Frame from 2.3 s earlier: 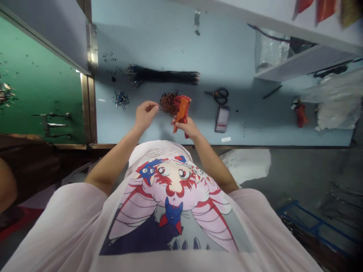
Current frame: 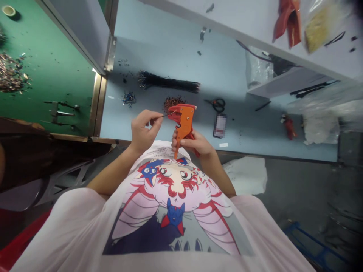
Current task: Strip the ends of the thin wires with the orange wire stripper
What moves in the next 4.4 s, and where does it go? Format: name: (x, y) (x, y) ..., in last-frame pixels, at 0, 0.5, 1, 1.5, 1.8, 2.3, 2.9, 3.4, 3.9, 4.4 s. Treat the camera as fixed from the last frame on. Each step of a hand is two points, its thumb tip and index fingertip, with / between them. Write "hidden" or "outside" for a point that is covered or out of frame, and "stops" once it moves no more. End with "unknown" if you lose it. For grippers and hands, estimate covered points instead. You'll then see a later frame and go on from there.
orange wire stripper: (185, 125) (185, 127) (185, 128) (183, 128) (188, 120) (172, 133) stops
short thin black wire: (164, 116) (164, 117) (163, 117) (163, 118) (160, 119) (164, 123) (167, 127) (133, 118) (154, 119) (166, 126)
left hand: (161, 119)/(164, 118) (162, 120)/(164, 121) (160, 121)/(163, 121) (160, 120)/(161, 121) (156, 122)/(157, 123) (159, 126)/(160, 128) (162, 130)/(162, 131) (132, 121)/(132, 121) (154, 122)/(152, 124) (166, 134)/(168, 131)
right hand: (181, 142)/(174, 136) (181, 145)/(175, 139) (178, 142)/(176, 142) (182, 143)/(175, 140) (182, 131)/(185, 125) (175, 128)/(176, 123) (174, 129)/(172, 130) (187, 127)/(186, 128) (173, 117)/(171, 114) (169, 122)/(170, 128)

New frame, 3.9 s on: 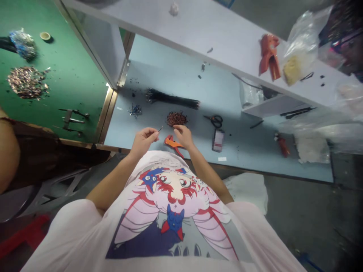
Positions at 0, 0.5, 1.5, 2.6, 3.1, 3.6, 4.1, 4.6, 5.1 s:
orange wire stripper: (174, 145) (174, 145) (174, 145) (174, 145) (174, 145) (178, 145) (202, 139) (209, 140) (217, 140)
short thin black wire: (159, 130) (169, 137) (159, 134) (167, 139) (149, 139) (149, 141) (156, 139) (187, 135) (192, 144)
left hand: (160, 133)/(158, 134) (169, 145)/(171, 141) (158, 140)/(156, 142) (164, 147)/(165, 147) (154, 142)/(152, 141) (151, 145)/(149, 144) (159, 141)/(156, 141) (189, 140)/(183, 138) (188, 147)/(186, 148)
right hand: (175, 129)/(173, 126) (172, 133)/(173, 139) (178, 131)/(178, 137) (181, 133)/(180, 134) (178, 152)/(180, 143) (181, 153)/(182, 144) (199, 143)/(195, 142) (204, 153)/(198, 141) (205, 151)/(203, 143)

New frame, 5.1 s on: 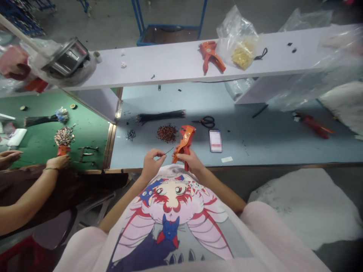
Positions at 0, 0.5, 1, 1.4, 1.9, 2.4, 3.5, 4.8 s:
orange wire stripper: (185, 143) (189, 144) (185, 147) (186, 148) (187, 147) (186, 146) (176, 158) (179, 150)
short thin black wire: (168, 152) (171, 158) (175, 160) (175, 159) hidden hidden (170, 152) (158, 147)
left hand: (165, 156)/(164, 157) (167, 161)/(168, 162) (174, 161)/(175, 162) (173, 162)/(175, 162) (170, 161)/(173, 161) (170, 157)/(171, 160) (172, 154)/(171, 157) (160, 154)/(158, 151)
right hand: (177, 155)/(178, 149) (181, 157)/(182, 151) (179, 160)/(179, 153) (180, 159)/(180, 153) (180, 156)/(181, 151) (179, 156)/(181, 152) (170, 152)/(170, 153) (184, 155)/(183, 155)

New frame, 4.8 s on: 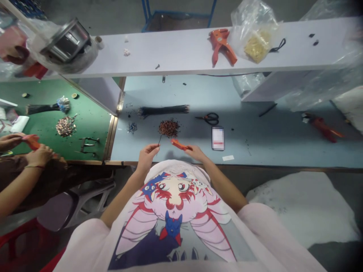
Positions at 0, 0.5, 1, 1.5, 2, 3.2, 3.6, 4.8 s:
orange wire stripper: (180, 146) (184, 144) (184, 145) (182, 145) (182, 144) (179, 142) (182, 133) (177, 137)
short thin black wire: (159, 141) (171, 145) (173, 149) (173, 148) (173, 147) (170, 144) (160, 143) hidden
left hand: (160, 148)/(159, 145) (164, 150)/(168, 148) (168, 151)/(171, 150) (168, 151)/(173, 150) (168, 150)/(173, 149) (166, 148)/(168, 147) (159, 149)/(160, 149) (165, 138)/(164, 138)
right hand: (185, 151)/(183, 151) (186, 150)/(178, 153) (189, 154)/(180, 159) (183, 153)/(178, 159) (183, 153)/(179, 159) (182, 144)/(174, 149) (180, 140)/(178, 143) (176, 148)/(174, 141)

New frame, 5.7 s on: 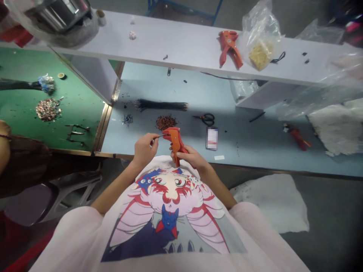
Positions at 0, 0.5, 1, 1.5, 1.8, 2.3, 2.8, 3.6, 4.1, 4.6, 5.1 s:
orange wire stripper: (176, 144) (178, 146) (181, 146) (179, 143) (184, 137) (173, 139) (179, 142) (183, 141) (185, 142) (182, 141) (188, 131)
right hand: (176, 154)/(171, 149) (179, 156)/(174, 152) (179, 156)/(177, 155) (176, 152)/(180, 154) (181, 149)/(177, 144) (175, 148)/(175, 143) (180, 151)/(178, 143) (183, 157)/(178, 147) (183, 156)/(179, 151) (182, 154)/(177, 150) (180, 143)/(182, 137)

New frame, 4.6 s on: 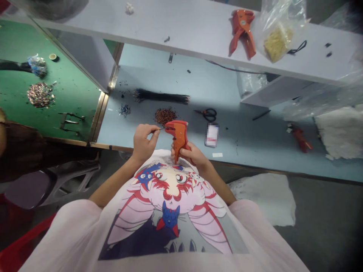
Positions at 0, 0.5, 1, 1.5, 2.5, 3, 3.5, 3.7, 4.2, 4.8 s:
orange wire stripper: (180, 138) (187, 127) (185, 125) (191, 126) (178, 133) stops
short thin black wire: (161, 129) (164, 132) (168, 138) (137, 129) (161, 127) (169, 134) stops
left hand: (159, 131)/(160, 132) (160, 135)/(161, 134) (165, 140)/(166, 140) (135, 131)/(134, 130) (162, 131)/(160, 130) (167, 138)/(170, 136) (167, 140)/(172, 139) (167, 140)/(172, 139) (167, 140)/(173, 140) (168, 138)/(171, 136)
right hand: (179, 151)/(174, 147) (178, 140)/(180, 132) (174, 137)/(176, 134) (187, 133)/(189, 130) (180, 140)/(174, 139) (179, 142)/(171, 142) (180, 144)/(172, 145) (181, 145)/(174, 145) (178, 141)/(176, 146) (177, 141)/(178, 146)

